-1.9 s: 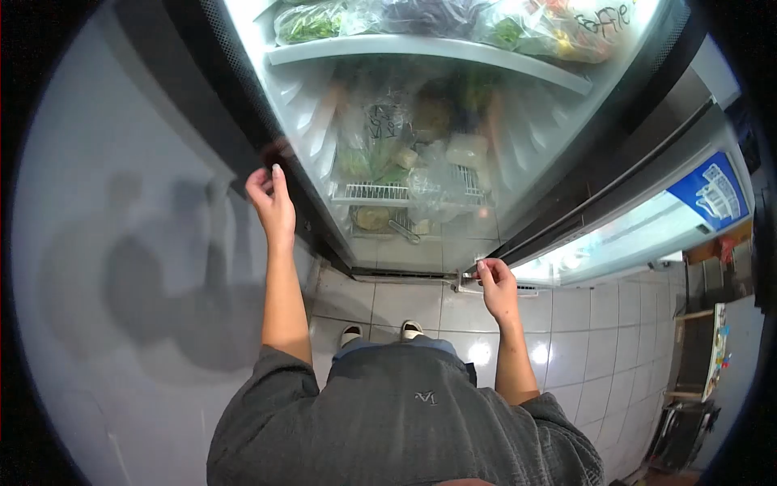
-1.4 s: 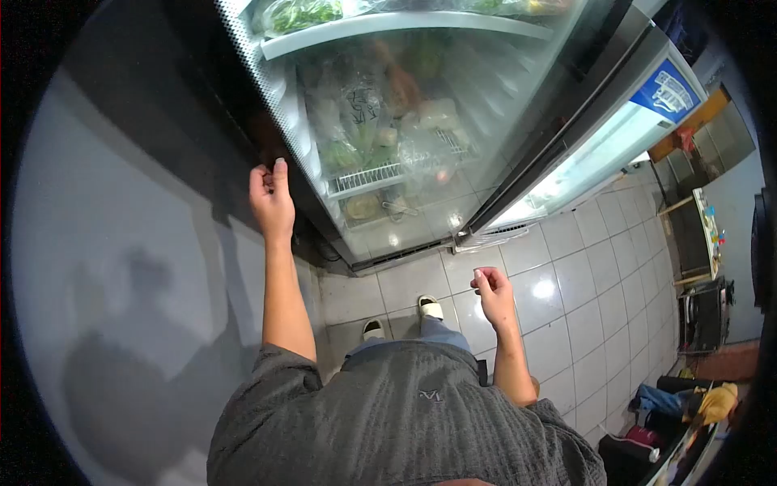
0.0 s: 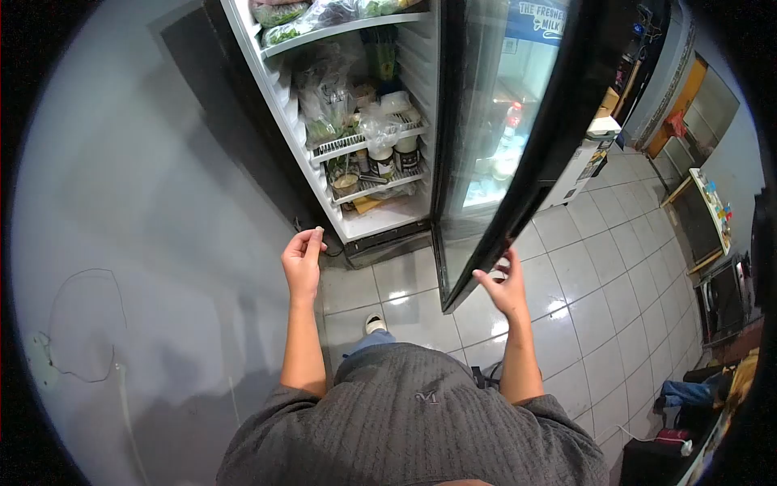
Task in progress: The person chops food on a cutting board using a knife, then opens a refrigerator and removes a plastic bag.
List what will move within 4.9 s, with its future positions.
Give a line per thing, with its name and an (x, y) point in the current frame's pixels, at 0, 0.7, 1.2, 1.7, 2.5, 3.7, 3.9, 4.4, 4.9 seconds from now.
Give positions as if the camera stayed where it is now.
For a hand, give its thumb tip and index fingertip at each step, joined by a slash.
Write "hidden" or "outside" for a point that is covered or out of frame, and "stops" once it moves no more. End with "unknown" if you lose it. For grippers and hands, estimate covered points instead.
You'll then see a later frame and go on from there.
black-framed glass refrigerator door: (507, 128) (549, 137) (556, 119) stops
plastic bag of green stalks with black handwriting: (325, 97) (325, 97) (325, 97) (325, 97) (311, 101) (328, 106) (344, 103) (366, 97) (375, 90)
left hand: (317, 232)/(321, 232) (327, 209)/(330, 209) (298, 153)/(302, 156) (278, 146)/(277, 149) (306, 114)/(300, 115) (293, 144)/(289, 145) (293, 148)/(290, 149) (300, 142)/(298, 144) (299, 142)/(297, 143)
right hand: (476, 274)/(502, 247) (500, 260)/(522, 263) (433, 176)/(440, 179) (352, 84)/(357, 81) (301, 92)/(300, 92) (350, 73)/(349, 76) (368, 69)/(366, 70) (392, 63)/(384, 63) (403, 54)/(398, 54)

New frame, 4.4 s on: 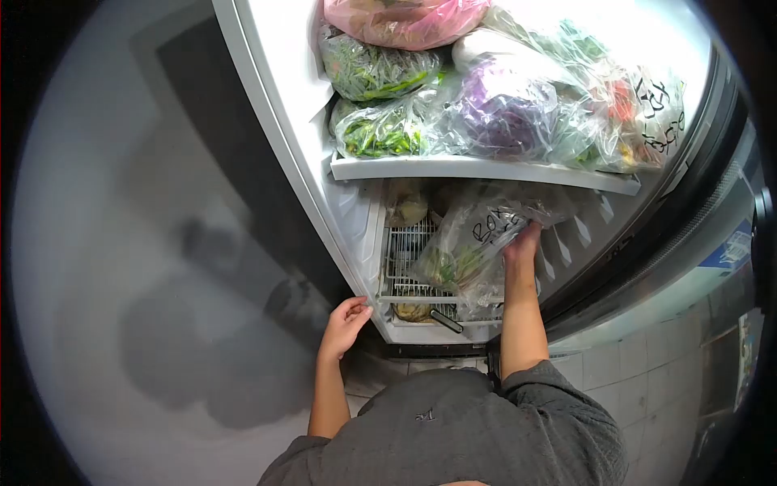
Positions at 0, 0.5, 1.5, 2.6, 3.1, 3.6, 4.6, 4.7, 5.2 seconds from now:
plastic bag of green stalks with black handwriting: (480, 241) (495, 233) (499, 245) (499, 241) (494, 242) (496, 245) (461, 231) (449, 230) (403, 225)
left hand: (370, 310)/(366, 300) (369, 310)/(364, 300) (375, 320)/(372, 308) (356, 339)/(353, 331) (354, 350)/(349, 343) (349, 346)/(347, 338) (329, 349)/(330, 342) (329, 351)/(330, 343) (333, 355)/(332, 348)
right hand: (536, 207)/(522, 195) (555, 197)/(545, 186) (497, 240)/(541, 229) (484, 239)/(516, 217) (499, 220)/(537, 212) (520, 227)/(552, 236) (507, 193)/(500, 194) (491, 187)/(486, 187) (434, 168)/(427, 167)

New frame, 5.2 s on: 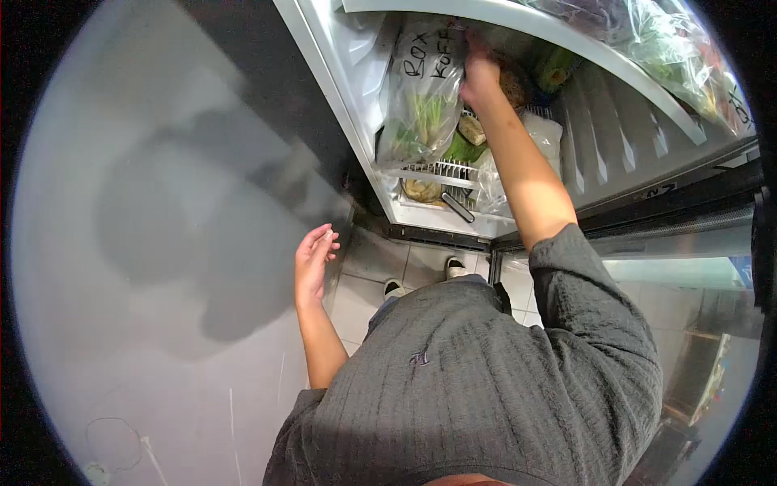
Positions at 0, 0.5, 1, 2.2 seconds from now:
plastic bag of green stalks with black handwriting: (425, 91) (438, 99) (455, 106) (455, 106)
crumpled clear plastic bag: (494, 185) (494, 185) (514, 168) (568, 182)
left hand: (329, 234)/(329, 226) (323, 243)/(324, 235) (369, 216)/(363, 216) (411, 200)/(409, 208)
right hand: (472, 33)/(462, 33) (462, 49)/(480, 50) (513, 125)/(525, 118) (611, 188)/(608, 188)

